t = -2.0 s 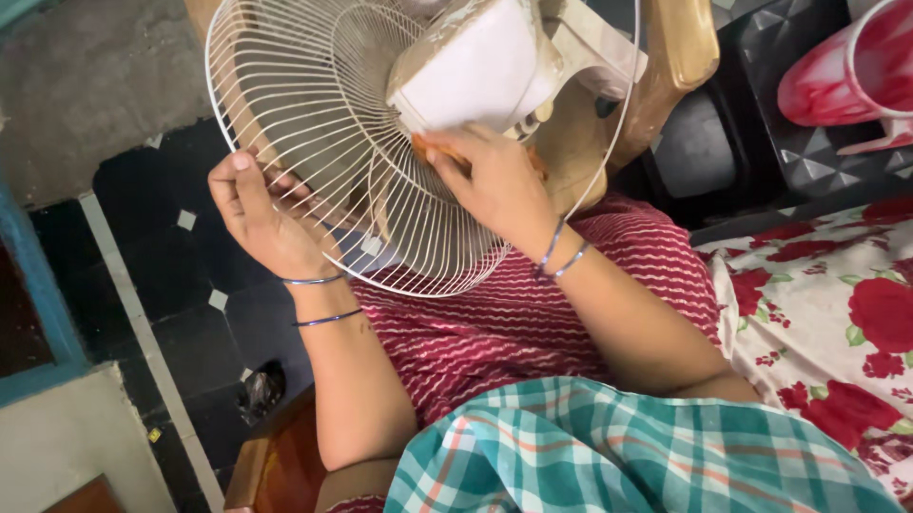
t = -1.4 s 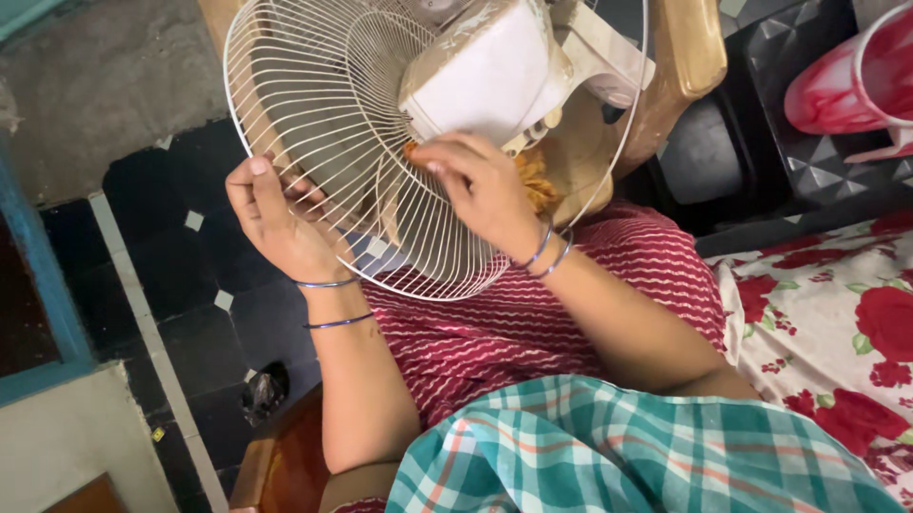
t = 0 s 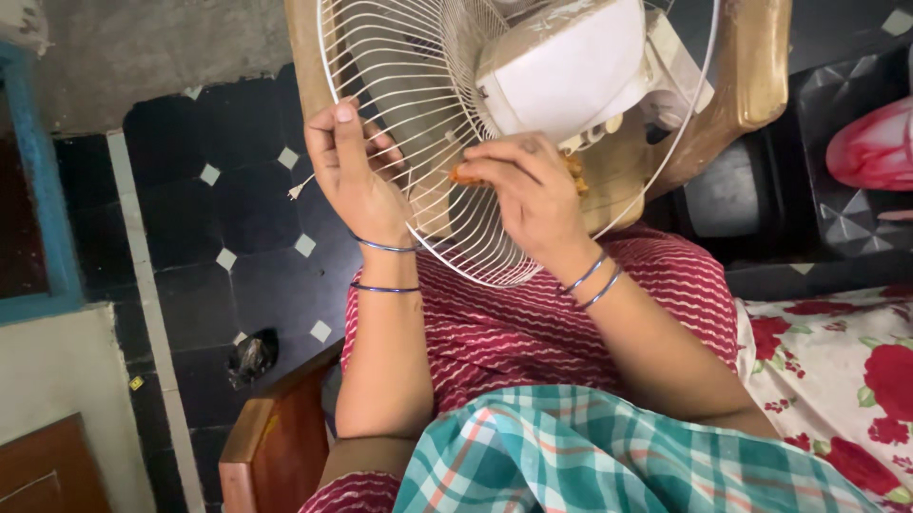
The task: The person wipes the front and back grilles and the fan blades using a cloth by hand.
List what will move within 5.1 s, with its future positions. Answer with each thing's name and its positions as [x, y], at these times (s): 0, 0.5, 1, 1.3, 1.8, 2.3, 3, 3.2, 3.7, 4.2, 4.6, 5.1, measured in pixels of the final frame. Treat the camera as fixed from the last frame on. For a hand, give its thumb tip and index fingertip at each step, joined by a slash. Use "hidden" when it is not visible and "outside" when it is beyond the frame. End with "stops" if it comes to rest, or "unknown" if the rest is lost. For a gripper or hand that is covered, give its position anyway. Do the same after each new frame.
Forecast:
white wire fan grille: [454, 120] [455, 123] [464, 110] [465, 99] [460, 98] [463, 100] [461, 92] [461, 95] [449, 105] [455, 108] stops
orange cloth: [556, 171] [492, 160] [539, 156] [582, 178] [567, 176] [563, 184] [553, 176] [537, 171] [567, 186] [571, 190] [550, 184] [562, 210]
left hand: [338, 110]/[349, 109] [340, 110]/[351, 111] [385, 146]/[370, 111] [390, 137]/[381, 107] [397, 139]/[392, 114] [408, 145]/[391, 113] [407, 145]/[392, 115] [401, 148]/[385, 118] [438, 154]/[361, 134] [436, 184]/[363, 135] [440, 181]/[365, 131] [439, 176]/[367, 128]
right hand: [489, 175]/[463, 165] [509, 167]/[478, 160] [522, 165]/[498, 155] [521, 170]/[498, 155] [509, 153]/[498, 135] [503, 163]/[494, 144] [521, 154]/[510, 137] [519, 138]/[510, 122] [506, 177]/[500, 155] [501, 186]/[496, 168] [511, 137]/[508, 123] [496, 219]/[490, 203]

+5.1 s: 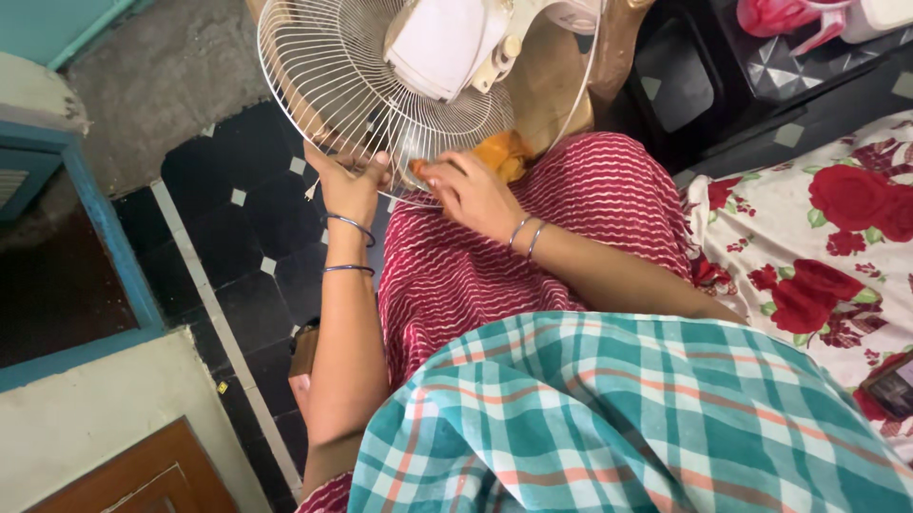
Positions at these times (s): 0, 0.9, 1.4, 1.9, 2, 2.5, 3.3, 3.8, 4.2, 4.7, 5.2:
orange cloth: [492, 154] [458, 162] [464, 195] [468, 180] [464, 173] [464, 154] [475, 162] [470, 181] [472, 159] [484, 180] [480, 154]
left hand: [383, 158]/[306, 134] [386, 156]/[302, 128] [382, 152]/[299, 130] [399, 142]/[343, 130] [392, 150]/[321, 129] [389, 182]/[317, 168] [385, 150]/[312, 130] [374, 142]/[301, 119] [372, 152]/[315, 131] [373, 157]/[301, 134] [374, 156]/[301, 128]
right hand: [433, 180]/[423, 167] [442, 141]/[445, 131] [437, 199]/[439, 187] [462, 158]/[469, 149] [460, 144]/[465, 134] [443, 112]/[440, 106] [456, 116]/[457, 104] [467, 167]/[472, 157] [458, 112]/[456, 103] [484, 166]/[489, 159] [466, 102]/[463, 94]

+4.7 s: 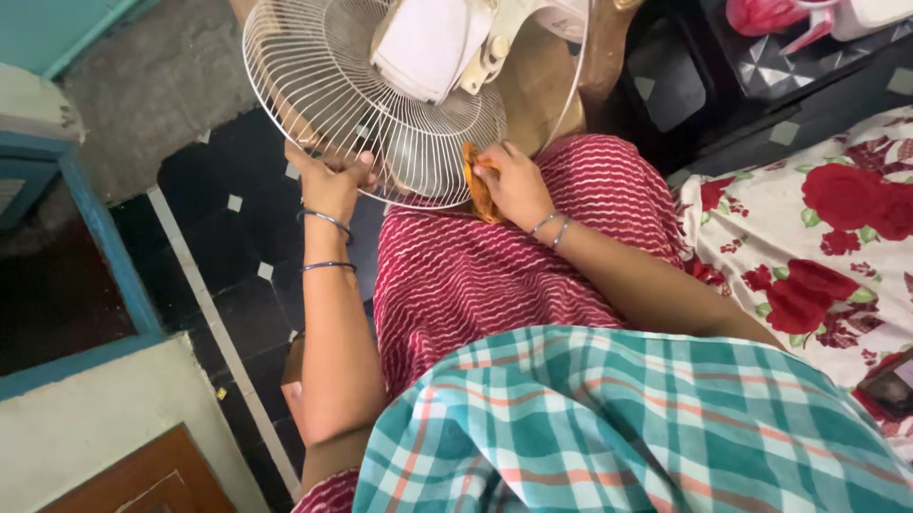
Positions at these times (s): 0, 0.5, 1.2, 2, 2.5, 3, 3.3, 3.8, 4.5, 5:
orange cloth: [478, 182] [474, 156] [486, 169] [495, 177] [476, 137] [462, 105] [464, 105] [427, 105] [425, 106] [422, 98]
left hand: [367, 159]/[294, 136] [367, 159]/[294, 130] [370, 155]/[292, 126] [370, 152]/[298, 127] [379, 146]/[300, 131] [386, 161]/[303, 142] [382, 165]/[302, 145] [380, 162]/[301, 142] [393, 156]/[310, 135] [345, 142]/[322, 137]
right hand: [478, 168]/[483, 162] [460, 104]/[456, 96] [491, 153]/[491, 145] [503, 165]/[508, 155] [461, 128]/[455, 120] [363, 91]/[351, 79] [386, 84]/[378, 76] [342, 149]/[318, 146] [336, 141]/[312, 138] [389, 89]/[366, 77]

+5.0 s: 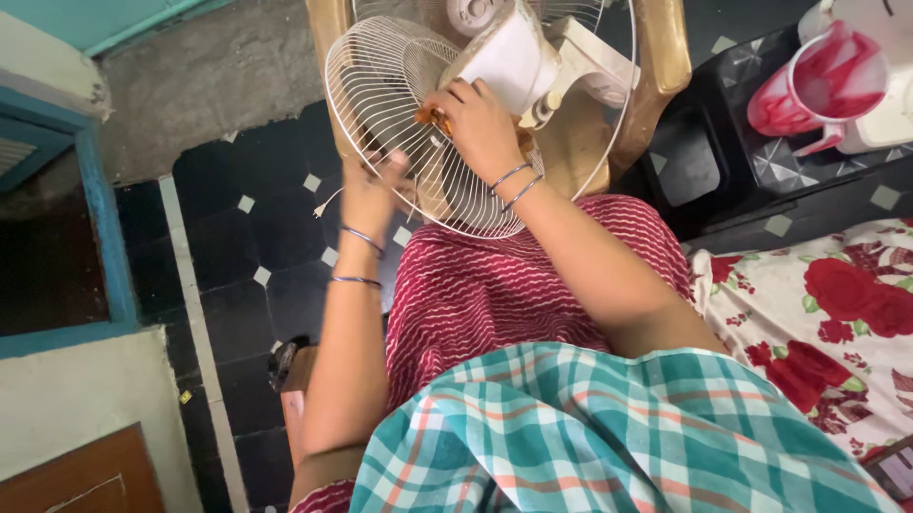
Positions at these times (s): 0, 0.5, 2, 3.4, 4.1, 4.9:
white wire fan grille: [421, 121] [422, 140] [453, 152] [457, 146] stops
orange cloth: [478, 131] [501, 151] [518, 159] [517, 159] [492, 176] [475, 180]
left hand: [400, 158]/[375, 150] [369, 151]/[362, 155] [416, 218]/[419, 223] [415, 208]/[423, 214] [420, 214]/[425, 201] [396, 207]/[423, 216]
right hand: [450, 118]/[432, 104] [421, 125]/[410, 120] [465, 166]/[460, 154] [473, 179]/[450, 165] [422, 225]/[407, 209] [413, 241]/[397, 224]

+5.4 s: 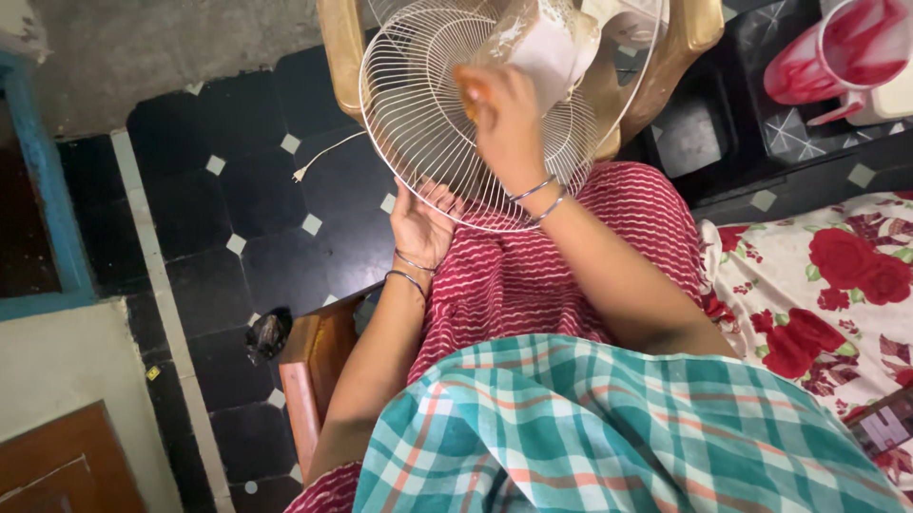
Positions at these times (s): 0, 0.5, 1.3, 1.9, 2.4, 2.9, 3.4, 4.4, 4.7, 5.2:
orange cloth: [476, 94] [474, 132] [460, 151] [549, 143] [528, 170] [521, 155] [530, 145] [526, 144] [537, 142] [502, 155]
left hand: [395, 177]/[421, 195] [396, 174]/[424, 190] [390, 167]/[434, 153] [388, 166]/[424, 176] [390, 167]/[425, 172] [391, 166]/[425, 158] [394, 170]/[430, 176] [391, 165]/[427, 176] [392, 167]/[426, 178] [403, 168]/[433, 153]
right hand: [484, 102]/[461, 72] [497, 108]/[478, 63] [486, 161]/[484, 126] [577, 121]/[604, 109] [497, 89]/[498, 81] [433, 165]/[408, 138] [458, 136]/[438, 124] [449, 143]/[425, 129] [462, 121]/[445, 107] [410, 188]/[392, 172]

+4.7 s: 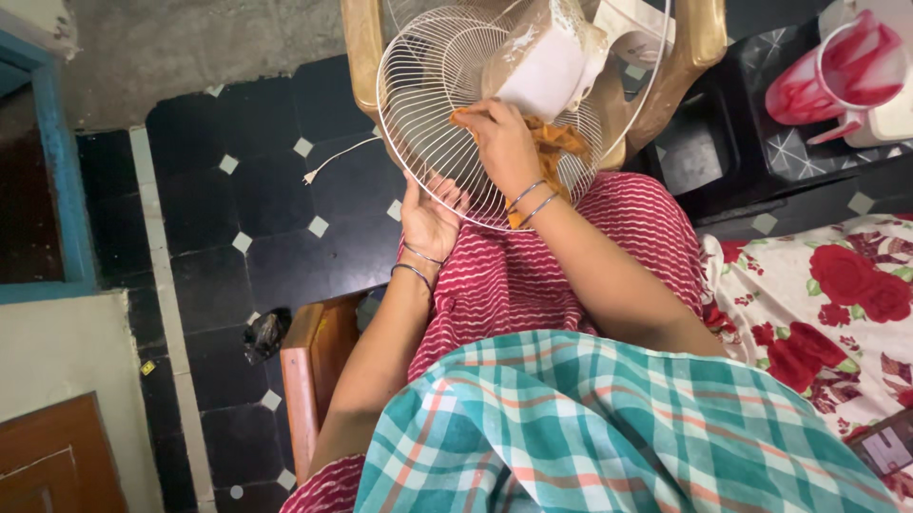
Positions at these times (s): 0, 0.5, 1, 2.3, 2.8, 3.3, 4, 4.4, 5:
orange cloth: [546, 151] [512, 162] [539, 146] [545, 148] [495, 167] [532, 150] [524, 150] [533, 152] [526, 147]
left hand: [403, 171]/[436, 183] [414, 172]/[444, 159] [407, 172]/[437, 186] [406, 168]/[436, 188] [422, 184]/[431, 162] [411, 173]/[445, 184] [406, 169]/[435, 187] [408, 172]/[442, 187] [403, 168]/[440, 180]
right hand: [474, 127]/[458, 114] [420, 191]/[403, 175] [476, 128]/[453, 117] [490, 109]/[487, 103] [396, 187]/[385, 176] [475, 121]/[462, 104] [454, 137]/[431, 125] [467, 118]/[451, 112] [456, 140]/[432, 133]

